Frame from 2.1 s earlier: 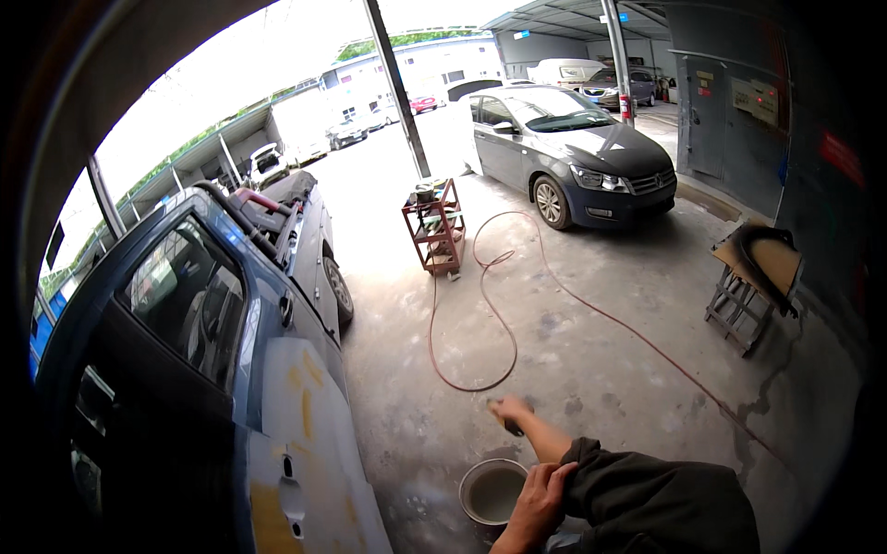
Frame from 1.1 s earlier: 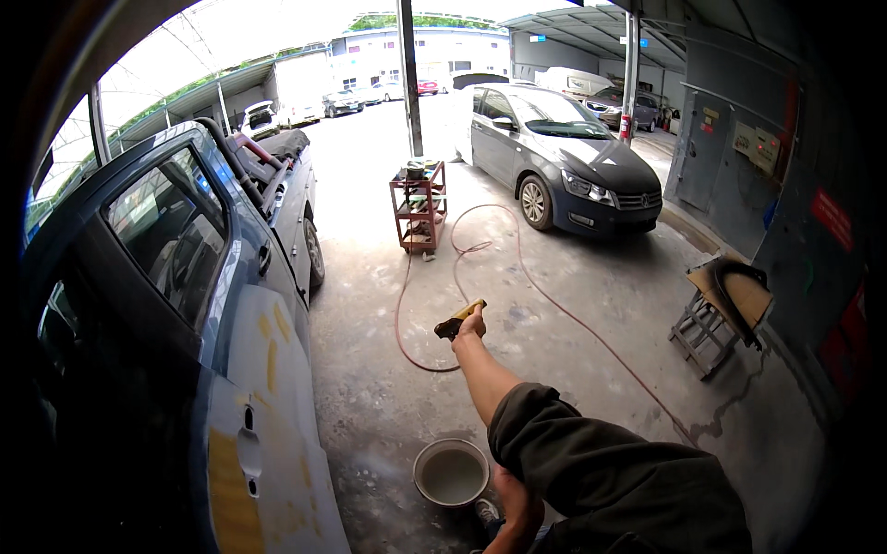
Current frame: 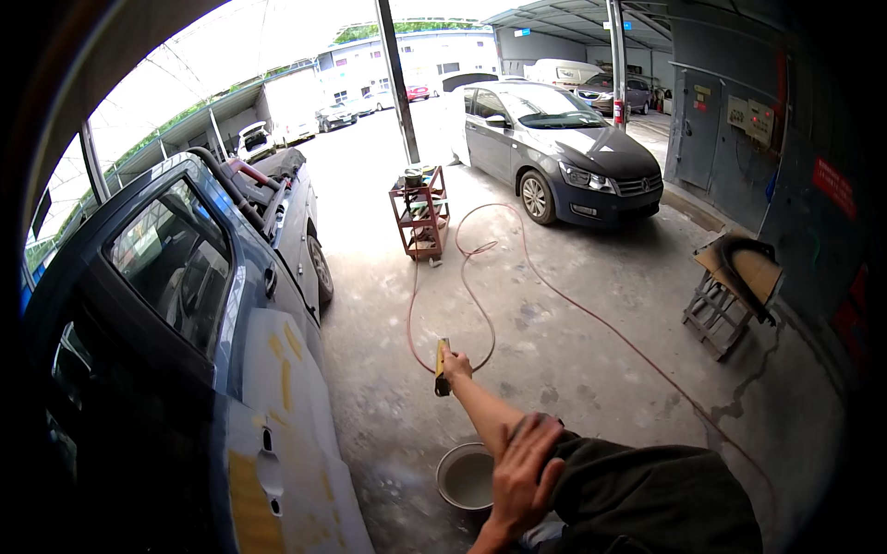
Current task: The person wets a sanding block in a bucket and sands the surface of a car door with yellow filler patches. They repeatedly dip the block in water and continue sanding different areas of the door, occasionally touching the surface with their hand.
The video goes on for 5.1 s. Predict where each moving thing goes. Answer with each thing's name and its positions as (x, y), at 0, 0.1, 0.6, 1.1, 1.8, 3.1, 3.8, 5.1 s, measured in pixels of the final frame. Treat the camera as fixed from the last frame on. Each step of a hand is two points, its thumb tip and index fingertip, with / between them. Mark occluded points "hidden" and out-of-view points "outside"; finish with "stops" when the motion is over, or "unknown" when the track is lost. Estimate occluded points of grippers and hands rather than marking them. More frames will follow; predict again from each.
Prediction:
yellow sanding block with sandpaper: (442, 367) (451, 369) (465, 430) (490, 488) (366, 482) (351, 489) (296, 441) (304, 458)
left hand: (561, 457)/(556, 425) (570, 471)/(572, 442) (453, 523)/(468, 517) outside (352, 530)/(347, 515) (232, 537)/(230, 509) (237, 541)/(227, 507) (241, 534)/(231, 501)
right hand: (440, 343)/(448, 355) (448, 345)/(456, 356) (449, 423)/(457, 419) (495, 494)/(485, 483) (380, 484)/(360, 481) (348, 486)/(345, 472) (292, 460)/(295, 443) (301, 473)/(303, 454)

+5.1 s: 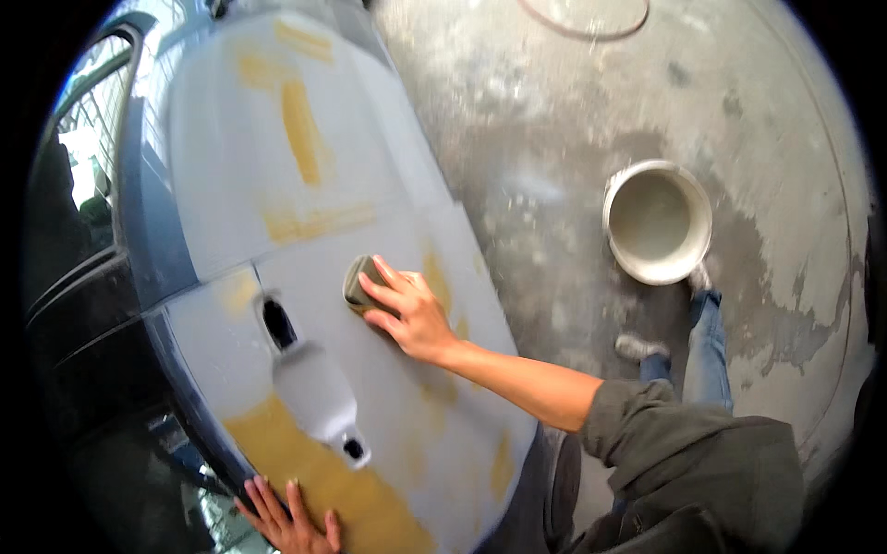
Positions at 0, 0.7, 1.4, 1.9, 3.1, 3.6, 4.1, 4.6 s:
yellow sanding block with sandpaper: (366, 284) (367, 347) (380, 316) (417, 431) (416, 339) (461, 437) (445, 405) (405, 371)
left hand: (325, 512)/(286, 481) (336, 508)/(295, 482) (343, 510)/(305, 483) (329, 515)/(293, 486) (315, 519)/(275, 489) stops
right hand: (370, 316)/(362, 277) (365, 381)/(352, 361) (376, 328)/(374, 287) (414, 432)/(403, 404) (428, 383)/(424, 351) (457, 448)/(455, 419) (449, 430)/(442, 402) (420, 409)/(408, 380)

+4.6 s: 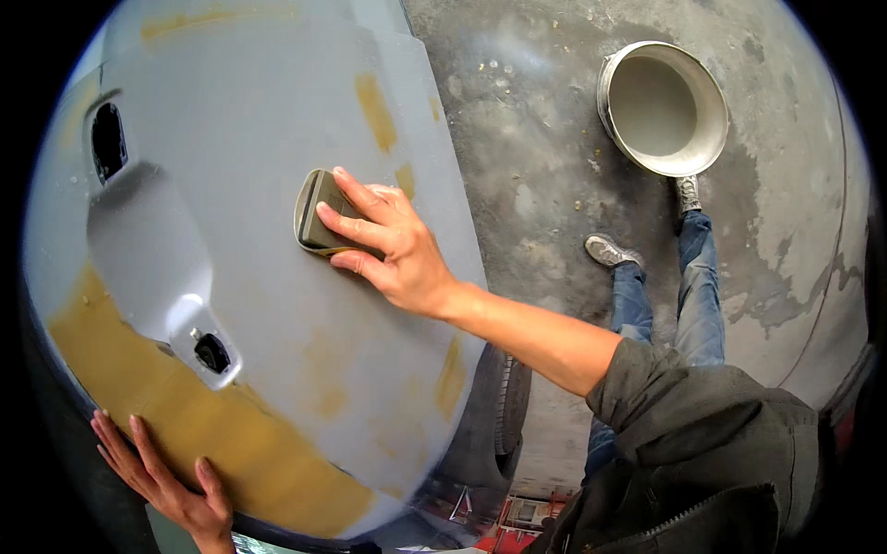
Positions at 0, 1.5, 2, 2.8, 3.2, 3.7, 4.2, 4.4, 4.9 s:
yellow sanding block with sandpaper: (327, 212) (281, 334) (320, 401) (279, 329) (318, 410) (284, 322) (309, 335) (339, 382) (303, 222)
left hand: (188, 453)/(126, 410) (196, 443)/(133, 401) (195, 441)/(133, 396) (191, 443)/(133, 403) (182, 436)/(126, 394) unknown
right hand: (345, 273)/(329, 224) (322, 384)/(283, 363) (343, 410)/(309, 415) (324, 387)/(288, 375) (351, 428)/(319, 432) (325, 382)/(293, 359) (340, 387)/(316, 359) (359, 409)/(336, 388) (322, 299)/(308, 247)

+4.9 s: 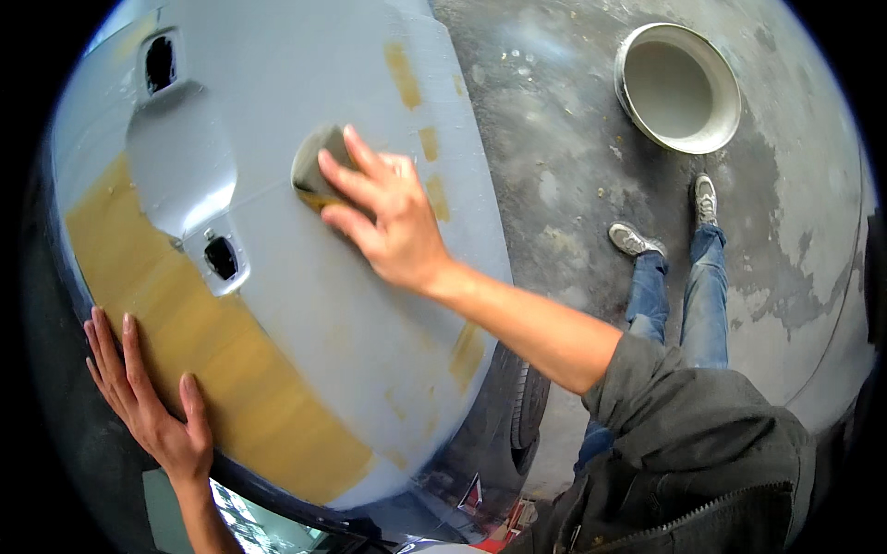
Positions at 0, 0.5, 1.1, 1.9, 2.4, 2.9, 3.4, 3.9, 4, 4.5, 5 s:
yellow sanding block with sandpaper: (323, 169) (386, 272) (366, 177) (394, 196) (487, 310) (677, 258) (750, 206) (772, 220) (761, 208) (736, 194) (663, 181)
white water bucket: (678, 89) (678, 89) (678, 89) (678, 89) (678, 89) (678, 89) (678, 89) (664, 96) (636, 80) (658, 108) (671, 189)
right hand: (336, 245)/(326, 192) (386, 294)/(380, 250) (371, 230)/(370, 181) (396, 238)/(397, 191) (490, 342)/(481, 305) (672, 271)/(665, 235) (745, 203)/(731, 175) (776, 201)/(765, 194) (772, 200)/(761, 191) (738, 201)/(739, 166) (663, 189)/(654, 175)

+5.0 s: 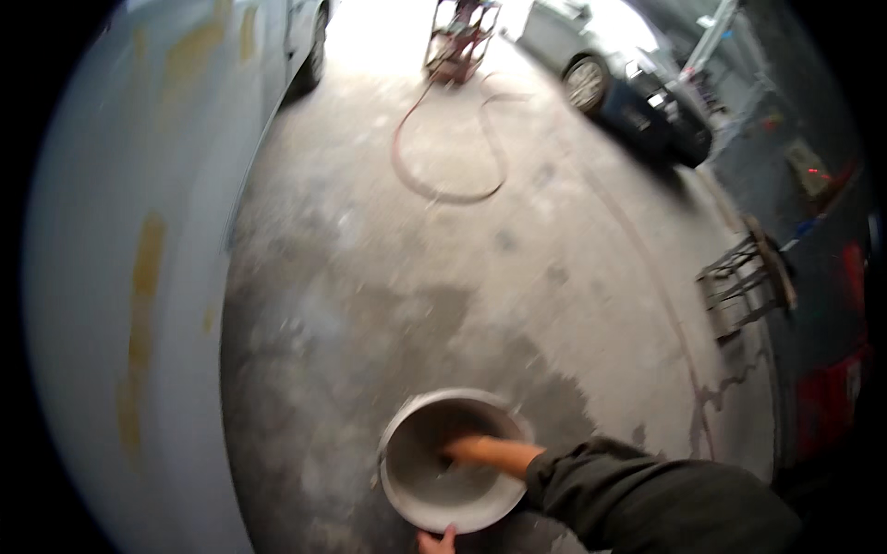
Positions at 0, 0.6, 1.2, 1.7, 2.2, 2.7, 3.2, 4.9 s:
yellow sanding block with sandpaper: (449, 458) (350, 489) outside hidden hidden hidden hidden hidden
left hand: (449, 529)/(427, 520) outside outside unknown
right hand: (449, 466)/(438, 454) (361, 514)/(352, 511) outside/(375, 541) outside unknown

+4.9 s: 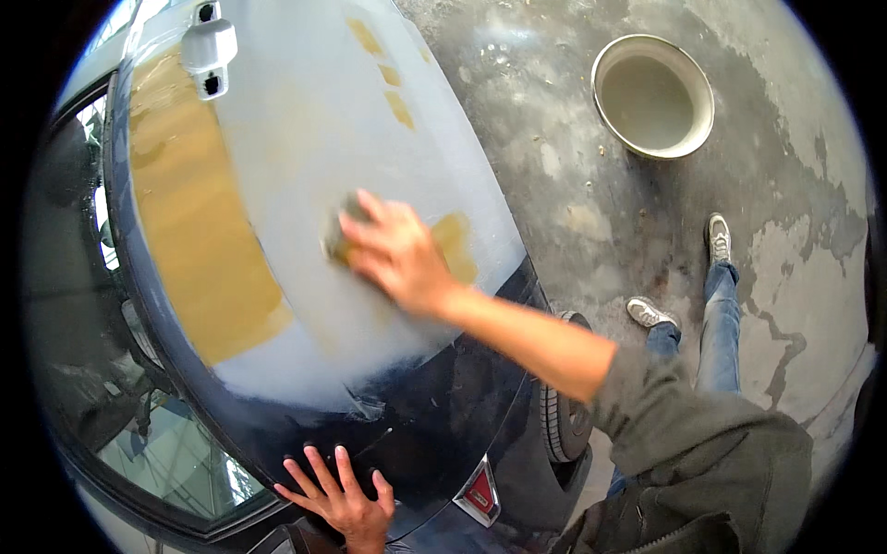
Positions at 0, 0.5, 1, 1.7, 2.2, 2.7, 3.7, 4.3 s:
yellow sanding block with sandpaper: (348, 233) (368, 242) (409, 304) (371, 181) (367, 277) (406, 341) (293, 278) (431, 342)
right hand: (361, 274)/(349, 232) (382, 299)/(374, 258) (403, 321)/(395, 283) (376, 224)/(374, 185) (377, 306)/(361, 265) (399, 360)/(383, 326) (315, 332)/(292, 293) (421, 362)/(412, 325)

